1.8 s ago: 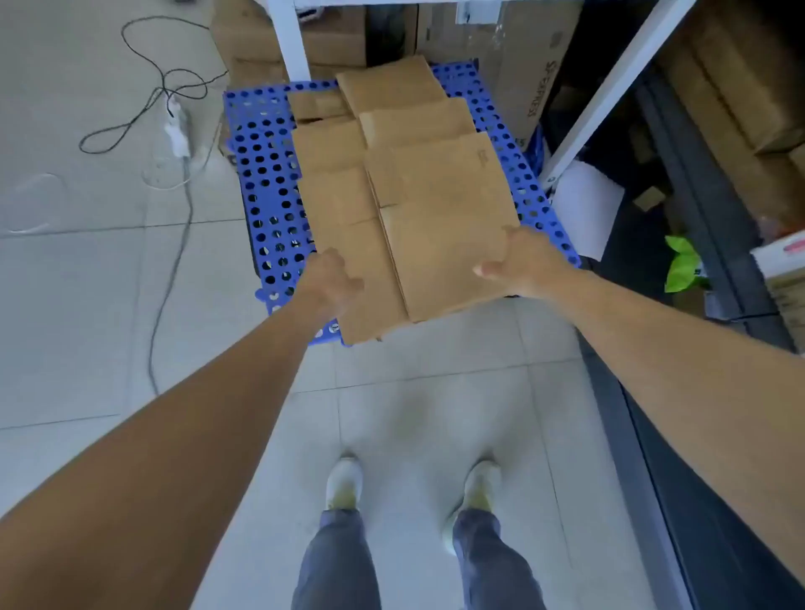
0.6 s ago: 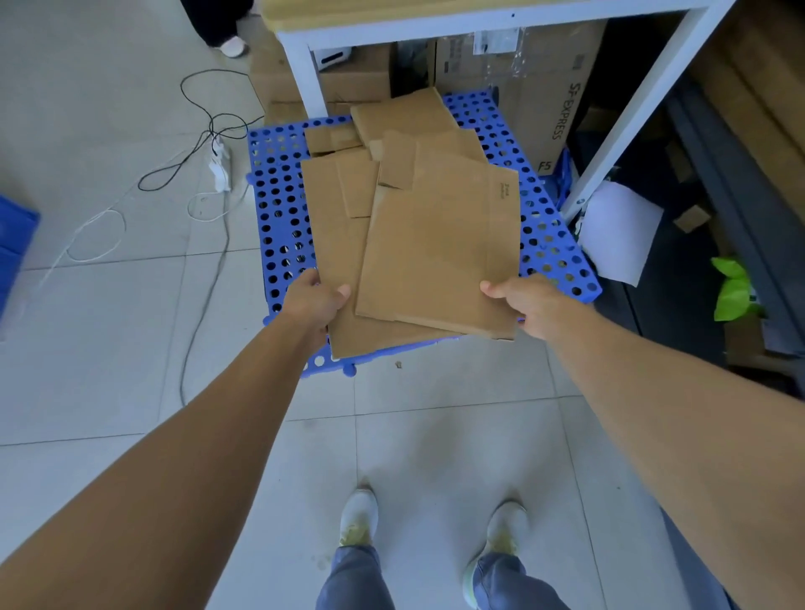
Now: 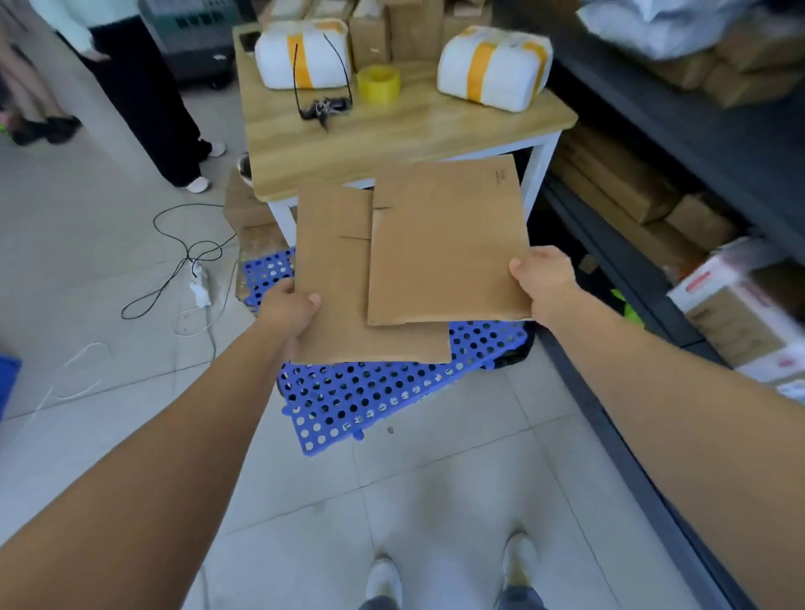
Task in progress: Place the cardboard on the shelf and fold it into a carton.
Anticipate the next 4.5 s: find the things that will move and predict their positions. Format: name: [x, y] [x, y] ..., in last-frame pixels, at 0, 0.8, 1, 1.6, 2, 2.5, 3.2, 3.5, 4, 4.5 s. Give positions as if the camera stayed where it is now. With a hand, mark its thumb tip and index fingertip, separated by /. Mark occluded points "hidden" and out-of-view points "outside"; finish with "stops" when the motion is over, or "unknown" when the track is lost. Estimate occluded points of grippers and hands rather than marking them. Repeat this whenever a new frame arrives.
brown cardboard carton: [448, 244] outside outside outside outside outside outside outside outside outside
flat brown cardboard: [342, 279] outside outside outside outside outside outside outside hidden hidden
left hand: [315, 294]/[312, 282] [775, 157]/[774, 154] outside outside outside outside outside outside outside unknown
right hand: [517, 259]/[520, 253] outside outside outside outside outside outside outside unknown

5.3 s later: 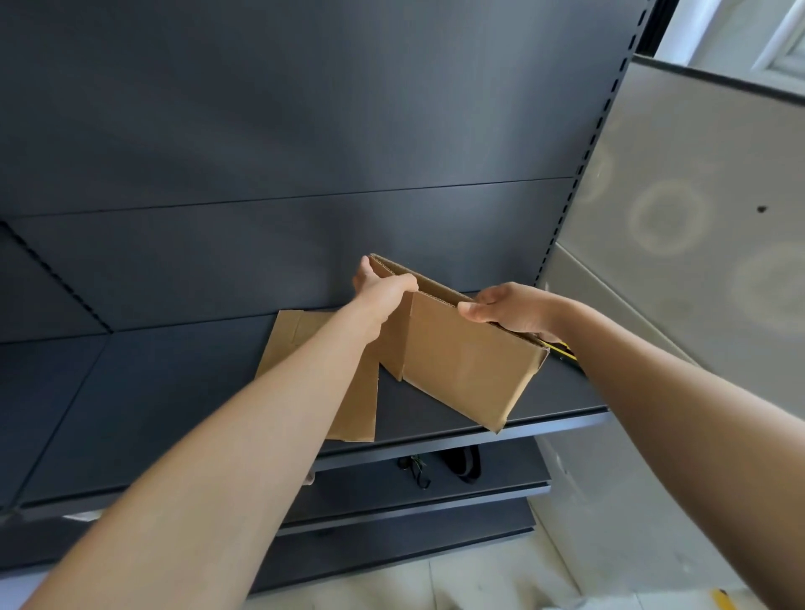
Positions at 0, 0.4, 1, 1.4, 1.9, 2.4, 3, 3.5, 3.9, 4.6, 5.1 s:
brown cardboard carton: [458, 350] [453, 348] [470, 339] [455, 343] [423, 340] [425, 342] [425, 344] [422, 341] [423, 342] [422, 345] [419, 347]
left hand: [414, 287]/[366, 257] [403, 299]/[372, 259] [414, 309]/[405, 268] [397, 320]/[388, 274] [368, 314]/[361, 270] [379, 316]/[374, 278] [379, 319]/[372, 286] [368, 313]/[380, 289] [373, 311]/[386, 294] [375, 310]/[372, 266] [402, 312]/[380, 277]
right hand: [453, 305]/[465, 312] [466, 293]/[470, 301] [507, 266]/[514, 273] [486, 275]/[498, 284] [457, 269]/[481, 294] [461, 272]/[475, 303] [452, 270]/[476, 297] [450, 265]/[474, 294] [450, 265]/[472, 290] [453, 315]/[448, 307] [454, 313]/[445, 301]

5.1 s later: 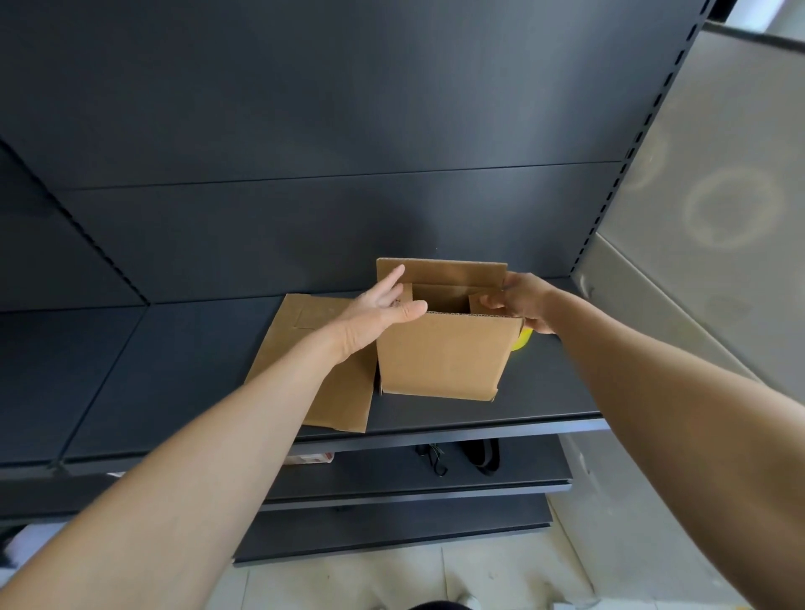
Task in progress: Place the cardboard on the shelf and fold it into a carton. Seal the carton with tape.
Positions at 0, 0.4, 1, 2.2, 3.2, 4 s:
brown cardboard carton: [444, 336] [440, 341] [440, 347] [434, 350] stops
yellow tape roll: [522, 335] [522, 335] [522, 335] [514, 318] [484, 278] [477, 291]
left hand: [428, 299]/[408, 262] [412, 306]/[387, 263] [405, 309]/[404, 300] [431, 305]/[432, 303] [431, 306]/[433, 300] [416, 286]/[430, 279]
right hand: [483, 303]/[473, 289] [496, 293]/[491, 290] [481, 315]/[466, 290] [533, 334]/[505, 319] [469, 257]/[467, 255] [464, 282]/[458, 286]

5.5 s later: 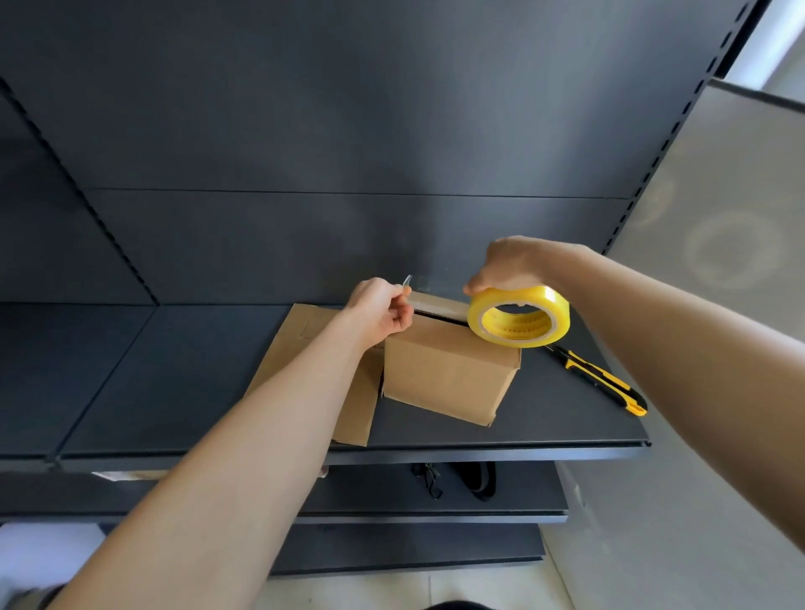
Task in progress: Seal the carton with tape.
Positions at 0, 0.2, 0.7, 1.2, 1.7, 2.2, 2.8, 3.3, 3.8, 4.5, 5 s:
brown cardboard carton: [449, 361] [449, 361] [449, 361] [449, 361] [449, 361] [441, 358] [443, 360] [452, 351] [456, 346] [456, 346] [453, 341]
yellow tape roll: [518, 314] [503, 313] [477, 308] [465, 312] [465, 312] [462, 312] [467, 297] [535, 309] [572, 319] [564, 339] [555, 349]
left hand: [402, 295]/[409, 295] [399, 277]/[400, 287] [362, 293]/[369, 292] [362, 309]/[367, 308] [377, 318]/[378, 320] [374, 301]/[386, 298] [383, 308]/[400, 285] [390, 311]/[405, 286] [388, 316]/[412, 291] [391, 310]/[409, 284] [484, 310]/[463, 306]
right hand: [465, 289]/[496, 291] [452, 294]/[475, 296] [428, 288]/[451, 286] [418, 300]/[429, 287] [411, 300]/[432, 284] [413, 300]/[430, 289] [423, 265]/[451, 283] [470, 287]/[514, 285] [506, 301]/[543, 288] [503, 322]/[530, 319] [498, 323]/[521, 332]

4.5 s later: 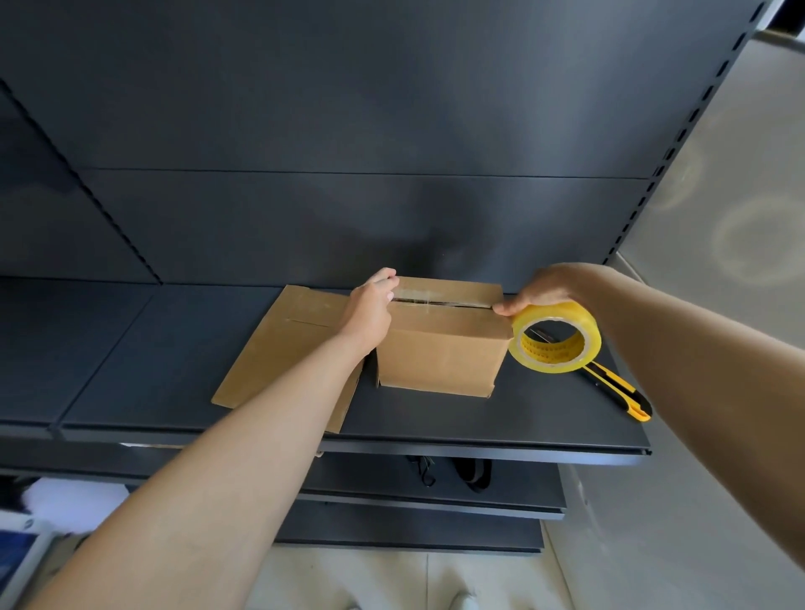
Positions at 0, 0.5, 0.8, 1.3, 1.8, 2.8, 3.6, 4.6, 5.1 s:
brown cardboard carton: [443, 337] [437, 332] [430, 321] [428, 311] [428, 302] [409, 287] [402, 289] stops
yellow tape roll: [555, 336] [544, 346] [518, 354] [504, 379] [475, 375] [456, 373] [455, 372] [441, 378] [430, 379]
yellow and black utility knife: [613, 386] [613, 386] [613, 386] [613, 386] [613, 386] hidden [563, 352] [436, 286] [474, 325]
left hand: [373, 298]/[394, 271] [468, 302]/[449, 296] [437, 290]/[440, 275] [476, 314]/[440, 270] [462, 320]/[439, 262] [443, 330]/[422, 345] [442, 333]/[421, 342] [434, 345]/[418, 348] [418, 338]/[412, 342]
right hand: [488, 316]/[522, 313] [482, 317]/[510, 326] [498, 332]/[500, 341] [468, 351]/[488, 356] [487, 353]/[492, 362] [438, 293]/[447, 264] [547, 344]/[559, 332] [415, 307]/[430, 263] [463, 331]/[472, 324]

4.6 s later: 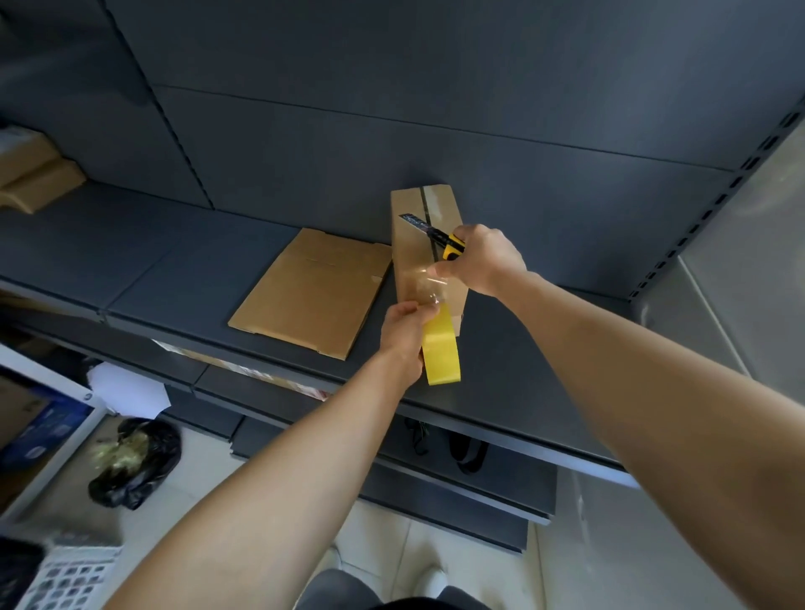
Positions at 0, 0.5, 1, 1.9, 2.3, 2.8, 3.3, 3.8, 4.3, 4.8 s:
yellow tape roll: [440, 345] [429, 342] [423, 341] [403, 348] [388, 354] [425, 357] [492, 365] [528, 354] [532, 321] [560, 376]
yellow and black utility knife: [450, 245] [480, 295] [476, 302] [552, 326] stops
left hand: [440, 309]/[424, 309] [426, 299]/[419, 302] [428, 291]/[412, 299] [425, 303]/[409, 303] [410, 313]/[403, 309] [454, 317]/[445, 317] [522, 333]/[520, 333] [522, 325]/[531, 317] [532, 304]/[534, 300] [515, 288]/[531, 286]
right hand: [428, 266]/[456, 226] [473, 301]/[485, 296] [463, 302]/[469, 295] [444, 263]/[462, 241] [424, 268]/[415, 241] [491, 302]/[490, 334] [521, 332]/[512, 351] [551, 317]/[547, 337] [556, 299]/[552, 312] [547, 350]/[561, 357]

